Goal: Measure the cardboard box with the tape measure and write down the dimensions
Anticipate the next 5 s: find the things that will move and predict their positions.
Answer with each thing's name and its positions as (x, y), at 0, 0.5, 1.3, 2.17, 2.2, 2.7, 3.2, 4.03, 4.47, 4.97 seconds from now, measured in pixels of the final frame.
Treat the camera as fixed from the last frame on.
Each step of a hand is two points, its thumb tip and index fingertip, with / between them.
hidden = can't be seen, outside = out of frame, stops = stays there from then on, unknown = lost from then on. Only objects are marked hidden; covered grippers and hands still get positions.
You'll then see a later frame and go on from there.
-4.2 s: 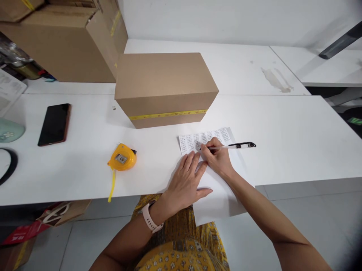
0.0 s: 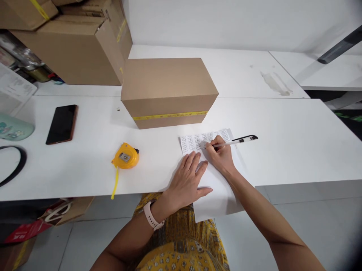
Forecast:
yellow tape measure: (126, 157) (126, 157) (126, 157) (204, 227) (212, 233) (199, 228) (2, 78) (74, 70) (87, 73) (69, 81)
black and white pen: (231, 142) (231, 142) (264, 150) (269, 160) stops
right hand: (206, 144)/(212, 149) (206, 143)/(213, 149) (255, 136)/(251, 133) (250, 168)/(238, 163) (239, 178)/(226, 173) (243, 233)/(223, 210) (289, 51)/(300, 51) (198, 72)/(204, 73) (193, 71)/(193, 84) (202, 49)/(202, 66)

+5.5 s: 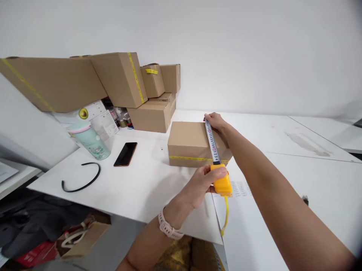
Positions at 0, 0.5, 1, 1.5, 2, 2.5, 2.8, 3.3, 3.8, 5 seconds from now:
yellow tape measure: (222, 181) (225, 187) (167, 169) (168, 158) (212, 209) (215, 207) (215, 204) (210, 210) (208, 269) (170, 205)
black and white pen: (305, 200) (305, 200) (305, 200) (305, 200) (305, 200) (305, 200) (305, 200) (305, 200) (305, 200) (309, 219)
cardboard box with yellow tape stripe: (197, 144) (197, 144) (197, 144) (202, 142) (202, 135) (202, 134) (202, 134) (202, 134) (197, 146) (199, 146)
left hand: (231, 171)/(226, 175) (235, 175)/(227, 179) (174, 170)/(169, 160) (176, 159)/(173, 147) (225, 216)/(216, 196) (227, 213)/(217, 195) (226, 211)/(216, 194) (223, 226)/(213, 197) outside/(212, 246) (176, 212)/(175, 192)
right hand: (203, 117)/(206, 123) (205, 122)/(208, 125) (244, 132)/(235, 129) (228, 118)/(229, 126) (226, 115)/(217, 109) (220, 116)/(209, 114) (221, 116)/(209, 114) (209, 122)/(212, 117) (217, 158)/(214, 148) (305, 208)/(319, 212)

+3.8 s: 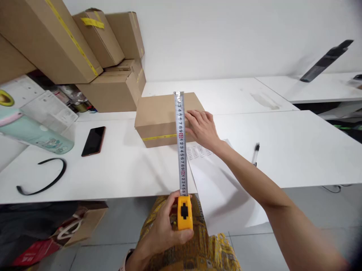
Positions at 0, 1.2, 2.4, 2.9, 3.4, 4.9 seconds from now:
yellow tape measure: (184, 213) (149, 178) (138, 165) stops
black and white pen: (256, 154) (254, 157) (226, 158) (219, 160) stops
left hand: (190, 233)/(187, 197) (154, 182)/(151, 166) (190, 199)/(201, 171) (199, 196)/(201, 170) stops
right hand: (185, 125)/(183, 117) (255, 151)/(264, 152) (203, 149)/(207, 154) (196, 154)/(200, 155) (196, 156)/(201, 161) (196, 157)/(201, 162)

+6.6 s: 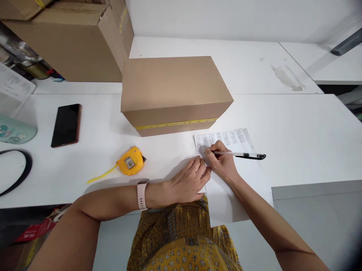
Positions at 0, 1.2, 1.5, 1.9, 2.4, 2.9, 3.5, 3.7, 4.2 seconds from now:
yellow tape measure: (131, 162) (131, 162) (131, 162) (131, 162) (131, 162) (141, 164) (119, 141) (69, 80) (92, 72)
black and white pen: (235, 154) (234, 154) (235, 154) (234, 154) (262, 163) hidden hidden hidden hidden
left hand: (203, 193)/(208, 168) (203, 193)/(208, 167) (203, 193)/(208, 168) (203, 193)/(209, 168) (201, 193)/(202, 170) (149, 173)/(142, 154) (121, 155)/(120, 118) (70, 85)/(79, 70) (88, 65)/(102, 68)
right hand: (206, 150)/(212, 155) (207, 150)/(213, 154) (207, 150)/(214, 154) (207, 149)/(213, 154) (250, 142)/(241, 138) (233, 161)/(221, 153) (275, 92)/(268, 112) (263, 58)/(261, 71) (211, 69)/(215, 77)

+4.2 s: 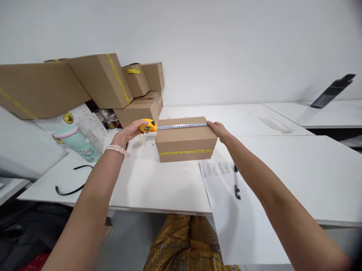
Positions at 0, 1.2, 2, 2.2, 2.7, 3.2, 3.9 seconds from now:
yellow tape measure: (148, 126) (198, 156) (192, 159) (162, 161) (149, 147) (184, 171) (196, 186)
left hand: (149, 123)/(152, 124) (204, 147)/(202, 152) (196, 149)/(197, 154) (171, 160)/(165, 152) (154, 142)/(153, 140) (192, 170)/(189, 162) (205, 185)/(199, 175)

